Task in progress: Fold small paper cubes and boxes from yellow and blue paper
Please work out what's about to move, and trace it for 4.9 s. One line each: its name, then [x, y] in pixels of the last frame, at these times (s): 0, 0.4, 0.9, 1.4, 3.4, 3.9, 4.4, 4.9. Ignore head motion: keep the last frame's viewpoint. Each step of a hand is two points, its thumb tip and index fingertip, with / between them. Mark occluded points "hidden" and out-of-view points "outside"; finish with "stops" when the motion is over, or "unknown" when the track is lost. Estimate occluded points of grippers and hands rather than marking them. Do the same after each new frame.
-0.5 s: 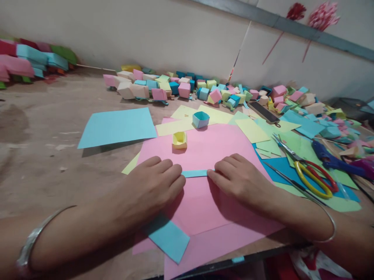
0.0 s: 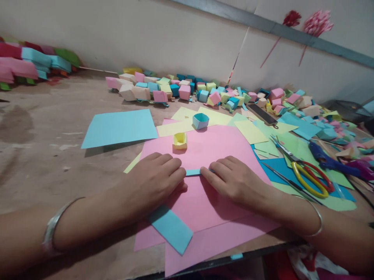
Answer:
narrow folded blue paper strip: [193, 172] [193, 175] [191, 177] [196, 194] [211, 174] [237, 142] [238, 146] [238, 146]
wider blue paper strip: [167, 224] [167, 224] [167, 224] [167, 224] [167, 224] [183, 189] [195, 164] [197, 164]
left hand: [182, 182]/[174, 185] [179, 176]/[181, 178] [177, 175]/[179, 179] [190, 200]/[186, 201] unknown
right hand: [213, 176]/[210, 178] [211, 177]/[209, 180] [209, 177]/[202, 175] [206, 192]/[207, 198] [249, 169]/[251, 175] [251, 143]/[254, 146] [207, 161]/[204, 155] [208, 170]/[202, 157]

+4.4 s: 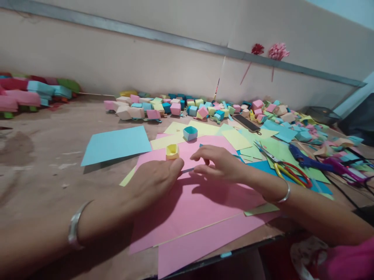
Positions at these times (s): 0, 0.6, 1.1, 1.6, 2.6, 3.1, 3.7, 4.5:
wider blue paper strip: [182, 171] [184, 171] [185, 173] [183, 175] [183, 184] [182, 190] [183, 191] [186, 194]
left hand: [170, 179]/[176, 174] [176, 176]/[180, 178] [175, 178]/[179, 181] [178, 181]/[185, 175] [176, 183]/[186, 178] [182, 183]/[186, 189] [180, 183]/[174, 197] [176, 186]/[172, 195]
right hand: [194, 168]/[192, 163] [196, 177]/[191, 165] [203, 173]/[200, 177] [197, 176]/[192, 170] [195, 177]/[193, 179] [190, 184]/[186, 182] [195, 184]/[194, 184] [196, 184]/[201, 191]

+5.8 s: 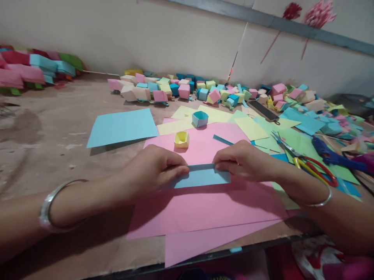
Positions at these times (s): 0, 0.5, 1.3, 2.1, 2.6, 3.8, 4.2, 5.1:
wider blue paper strip: [196, 177] [190, 168] [190, 165] [192, 170] [192, 171] [195, 169] [193, 170] [189, 172]
left hand: [186, 168]/[177, 181] [186, 161]/[169, 173] [177, 171]/[172, 178] [177, 173]/[171, 184] [179, 177]/[182, 181] [183, 186]/[189, 188] [187, 184]/[197, 184] unknown
right hand: [219, 164]/[222, 173] [216, 152]/[212, 154] [213, 157]/[212, 156] [212, 168]/[217, 173] [212, 168]/[215, 170] [210, 181]/[211, 188] [228, 182]/[227, 189] [212, 188]/[213, 193]

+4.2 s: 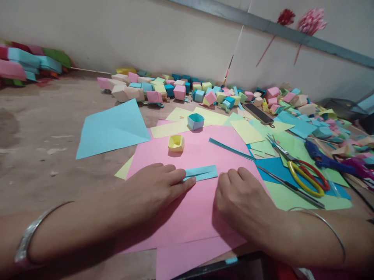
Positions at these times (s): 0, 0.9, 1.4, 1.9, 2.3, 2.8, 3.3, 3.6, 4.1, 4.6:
wider blue paper strip: [188, 176] [184, 178] [185, 177] [189, 175] [190, 181] [189, 185] [194, 153] [198, 145] [190, 131] [180, 126]
right hand: [224, 189]/[223, 195] [208, 195]/[208, 200] [205, 188]/[207, 194] [204, 176]/[201, 180] [203, 176]/[201, 183] [201, 182]/[204, 190] [212, 157]/[213, 166] [211, 150]/[210, 160] [209, 149]/[209, 159] [205, 147]/[208, 159]

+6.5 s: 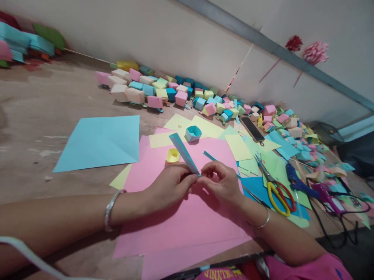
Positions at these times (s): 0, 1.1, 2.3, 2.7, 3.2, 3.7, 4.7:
wider blue paper strip: [186, 156] [201, 147] [202, 148] [208, 148] [209, 147] [206, 152] [202, 156]
left hand: [198, 176]/[196, 192] [199, 174]/[196, 174] [196, 175]/[196, 178] [194, 176]/[196, 176] [196, 173]/[198, 178] [196, 175]/[196, 180] [205, 182]/[198, 192]
right hand: [198, 178]/[203, 176] [198, 174]/[203, 177] [204, 176]/[201, 174] [205, 176]/[203, 176] [207, 177]/[202, 175] [207, 179]/[200, 176] [209, 183]/[202, 182]

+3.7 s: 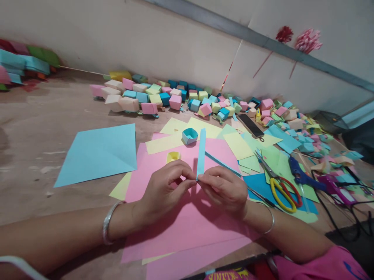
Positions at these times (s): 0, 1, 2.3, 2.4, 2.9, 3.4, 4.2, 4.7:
wider blue paper strip: [201, 155] [197, 160] [184, 218] [200, 208] [202, 169] [195, 173] [194, 212] [195, 211]
left hand: [193, 178]/[193, 184] [201, 185]/[196, 195] [195, 178]/[201, 180] [196, 180]/[202, 180] [193, 181]/[197, 186] [198, 184]/[194, 184] [201, 183]/[194, 179] [199, 184]/[196, 182]
right hand: [204, 182]/[195, 180] [206, 186]/[198, 186] [203, 182]/[200, 187] [205, 183]/[199, 186] [201, 181]/[201, 181] [200, 183]/[198, 181] [202, 183]/[198, 183] [201, 185]/[197, 178]

